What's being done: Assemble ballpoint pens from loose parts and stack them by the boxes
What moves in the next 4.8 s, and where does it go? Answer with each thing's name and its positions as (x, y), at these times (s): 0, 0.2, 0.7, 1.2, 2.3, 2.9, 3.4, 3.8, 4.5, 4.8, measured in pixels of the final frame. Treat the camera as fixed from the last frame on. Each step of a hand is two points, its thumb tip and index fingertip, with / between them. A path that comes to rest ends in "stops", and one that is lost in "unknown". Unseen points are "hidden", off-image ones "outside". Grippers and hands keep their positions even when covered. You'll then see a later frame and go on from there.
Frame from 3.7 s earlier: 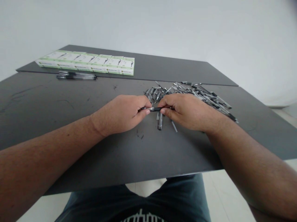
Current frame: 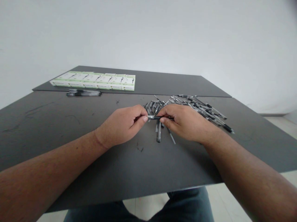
left hand: (146, 117)/(144, 120) (146, 118)/(144, 119) (146, 117)/(144, 120) (146, 118)/(144, 122) (145, 118)/(144, 122) (146, 118)/(144, 122) (148, 122)/(153, 117) (148, 121)/(151, 119) (150, 124)/(149, 122) (147, 121)/(149, 118)

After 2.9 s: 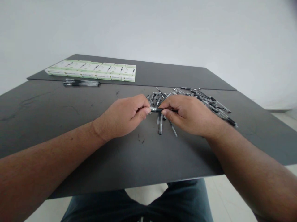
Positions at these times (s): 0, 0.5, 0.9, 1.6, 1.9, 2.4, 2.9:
left hand: (147, 110)/(145, 113) (149, 114)/(154, 109) (150, 113)/(153, 111) (151, 116)/(150, 114) (148, 113)/(150, 110) stops

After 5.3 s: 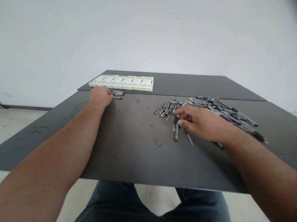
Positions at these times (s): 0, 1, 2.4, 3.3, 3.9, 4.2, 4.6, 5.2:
black and clear ballpoint pen: (114, 94) (120, 94) hidden hidden hidden hidden hidden hidden
clear pen barrel with black grip: (176, 129) (176, 129) (177, 131) (184, 124) (191, 103) hidden hidden hidden
left hand: (113, 97)/(111, 95) (119, 98)/(117, 100) (150, 113)/(149, 113) (151, 115)/(150, 114) (152, 116)/(151, 115) (152, 116)/(150, 115) (161, 120)/(164, 113) (171, 128)/(172, 115)
right hand: (179, 121)/(173, 114) (182, 117)/(176, 112) (181, 133)/(176, 132) (193, 127)/(183, 121) (192, 111)/(189, 110) (192, 117)/(189, 116) (187, 112)/(179, 107) (185, 112)/(178, 107)

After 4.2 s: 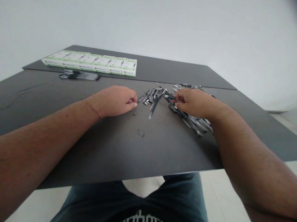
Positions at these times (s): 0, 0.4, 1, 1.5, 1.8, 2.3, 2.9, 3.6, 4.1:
clear pen barrel with black grip: hidden hidden (173, 96) (175, 97) (175, 99) (175, 99) (170, 97) (166, 100) (168, 96)
thin black ink refill: hidden hidden hidden hidden hidden (153, 110) (147, 93) (147, 91) (139, 78)
left hand: (134, 105)/(133, 104) (144, 109)/(148, 101) (156, 117)/(157, 103) (153, 120)/(156, 109) (153, 121)/(156, 109) (151, 116)/(156, 104) (153, 96)/(148, 95) (149, 86)/(143, 89) (129, 65)/(124, 70)
right hand: (177, 105)/(174, 104) (173, 99)/(165, 94) (170, 99)/(164, 95) (171, 100)/(166, 96) (171, 102)/(168, 101) (172, 99)/(170, 101) (165, 102)/(165, 103) (162, 105)/(164, 104) (167, 98)/(166, 102)

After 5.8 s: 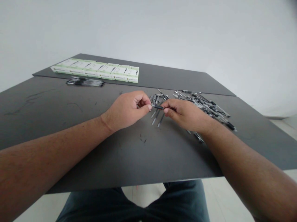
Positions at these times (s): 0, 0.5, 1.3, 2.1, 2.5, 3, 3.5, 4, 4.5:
small silver pen tip: hidden hidden hidden hidden hidden (149, 116) (149, 106) (151, 108) (152, 110)
left hand: (150, 107)/(147, 108) (146, 107)/(147, 106) (145, 113)/(147, 114) (148, 116)/(151, 117) (145, 116)/(145, 119) (147, 117)/(147, 119) (145, 108)/(145, 109) (147, 109)/(147, 108) (147, 110)/(148, 110)

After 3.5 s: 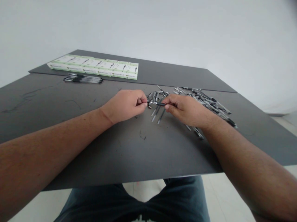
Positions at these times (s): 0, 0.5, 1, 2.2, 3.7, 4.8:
small silver pen tip: (148, 103) (150, 104) (151, 106) stops
left hand: (143, 105)/(144, 106) (145, 105)/(146, 104) (146, 107)/(147, 107) (149, 109)/(153, 102) (149, 108)/(147, 109) (149, 108)/(148, 109)

